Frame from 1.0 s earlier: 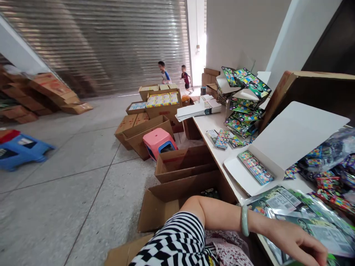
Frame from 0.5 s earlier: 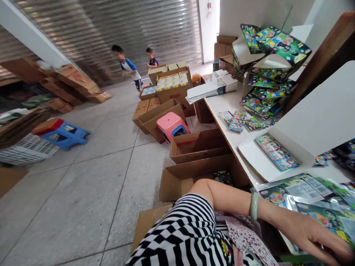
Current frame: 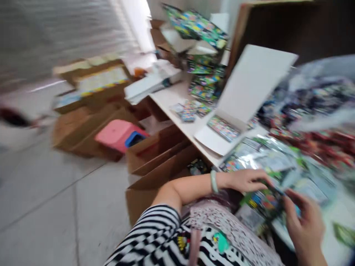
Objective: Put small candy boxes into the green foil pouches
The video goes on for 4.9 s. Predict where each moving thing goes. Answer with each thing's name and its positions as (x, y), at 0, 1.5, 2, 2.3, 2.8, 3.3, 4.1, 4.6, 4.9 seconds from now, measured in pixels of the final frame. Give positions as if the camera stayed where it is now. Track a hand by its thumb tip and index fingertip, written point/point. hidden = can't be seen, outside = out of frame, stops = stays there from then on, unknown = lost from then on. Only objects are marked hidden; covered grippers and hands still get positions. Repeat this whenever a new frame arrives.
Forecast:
green and black foil pouch: (260, 207) (263, 182) (270, 182) (275, 182) (285, 182) stops
white sticker sheet: hidden outside outside outside outside (353, 246) (334, 243) (330, 243) (322, 240)
small green candy box: (344, 234) outside outside stops
left hand: (268, 191)/(272, 193) (272, 168)/(265, 158) unknown
right hand: (285, 198)/(286, 194) outside outside outside outside outside outside outside/(348, 245) (354, 251)/(348, 248)

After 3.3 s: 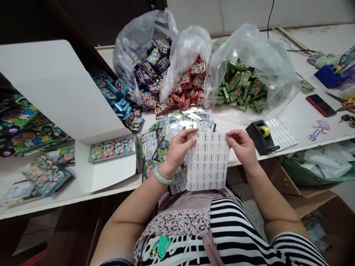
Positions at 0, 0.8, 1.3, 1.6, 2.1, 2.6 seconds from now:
white sticker sheet: (208, 160) (207, 165) (203, 171) (201, 172) stops
left hand: (199, 140)/(197, 132) (200, 147)/(201, 144) (211, 155)/(210, 149) (209, 155)/(208, 157) (208, 152)/(206, 155) (208, 152)/(205, 156)
right hand: (226, 137)/(227, 134) (225, 149)/(224, 148) (218, 152)/(218, 152) (219, 154)/(219, 154) (218, 153)/(216, 154) (212, 152)/(210, 152)

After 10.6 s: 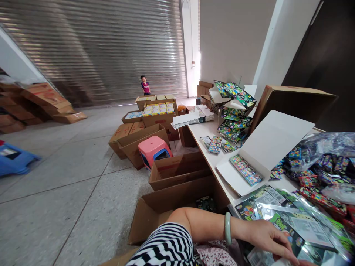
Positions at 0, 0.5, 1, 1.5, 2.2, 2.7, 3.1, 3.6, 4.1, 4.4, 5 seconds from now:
green and black foil pouch: hidden hidden hidden hidden hidden outside outside outside outside outside (280, 249)
left hand: outside/(289, 264) outside outside outside (317, 255)/(306, 251) outside outside outside outside outside (283, 230)/(282, 227)

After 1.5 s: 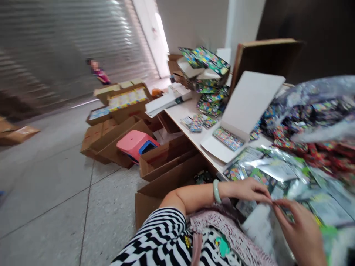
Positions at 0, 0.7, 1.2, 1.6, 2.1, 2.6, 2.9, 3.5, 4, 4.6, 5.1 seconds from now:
green and black foil pouch: hidden hidden (289, 208) (289, 208) (289, 208) (289, 208) (289, 208) (259, 194) (270, 197) (266, 194) (268, 197)
white sticker sheet: (267, 233) (291, 222) outside outside outside stops
left hand: (271, 205)/(268, 205) (284, 189)/(277, 188) outside/(351, 214) outside (339, 259)/outside (344, 262)/outside (351, 261)/outside (261, 179)/(260, 176) (267, 187)/(269, 183) (274, 187)/(266, 182) (255, 207)/(263, 195)

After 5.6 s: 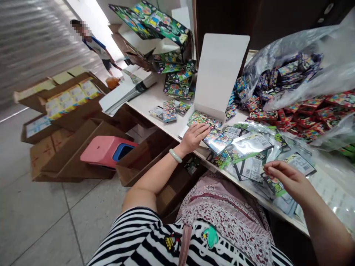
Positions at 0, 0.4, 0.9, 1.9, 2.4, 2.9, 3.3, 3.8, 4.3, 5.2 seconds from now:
green and black foil pouch: (208, 129) (205, 123) (207, 121) stops
green and black foil pouch: (290, 171) (290, 171) (290, 171) (271, 171) (305, 160) (300, 158) (285, 158) (258, 181) (266, 192) (266, 196)
left hand: (202, 134)/(210, 130) (197, 126)/(205, 120) (200, 124)/(206, 119) (251, 178)/(263, 165) (279, 154)/(289, 140) (275, 153)/(286, 147) (270, 151)/(269, 150) (256, 162)/(253, 155) (261, 178)/(263, 159) (263, 171)/(260, 173)
right hand: (266, 167)/(264, 168) (268, 174)/(265, 173) (304, 171)/(318, 163) (271, 162)/(281, 149) (346, 159)/outside (309, 160)/(287, 157) (276, 171)/(274, 158) (255, 195)/(255, 190) (283, 187)/(299, 176) (287, 187)/(286, 190)

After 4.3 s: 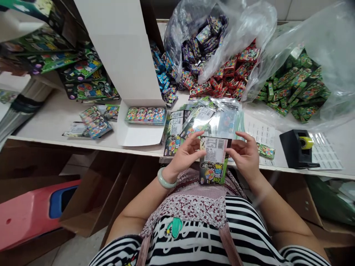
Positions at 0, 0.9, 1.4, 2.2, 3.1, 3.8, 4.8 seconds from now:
green and black foil pouch: (214, 160) (213, 164) (214, 161) (210, 165) (229, 156) (218, 157) (216, 159)
left hand: (207, 151)/(204, 132) (206, 144)/(205, 147) (213, 142)/(211, 140) (208, 150)/(209, 149) (213, 141)/(210, 140) (214, 141)/(212, 143) (216, 145)/(215, 136)
right hand: (225, 148)/(233, 133) (227, 147)/(228, 149) (223, 143)/(227, 143) (225, 151)/(224, 151) (269, 128)/(266, 126) (222, 140)/(227, 142) (210, 141)/(212, 144)

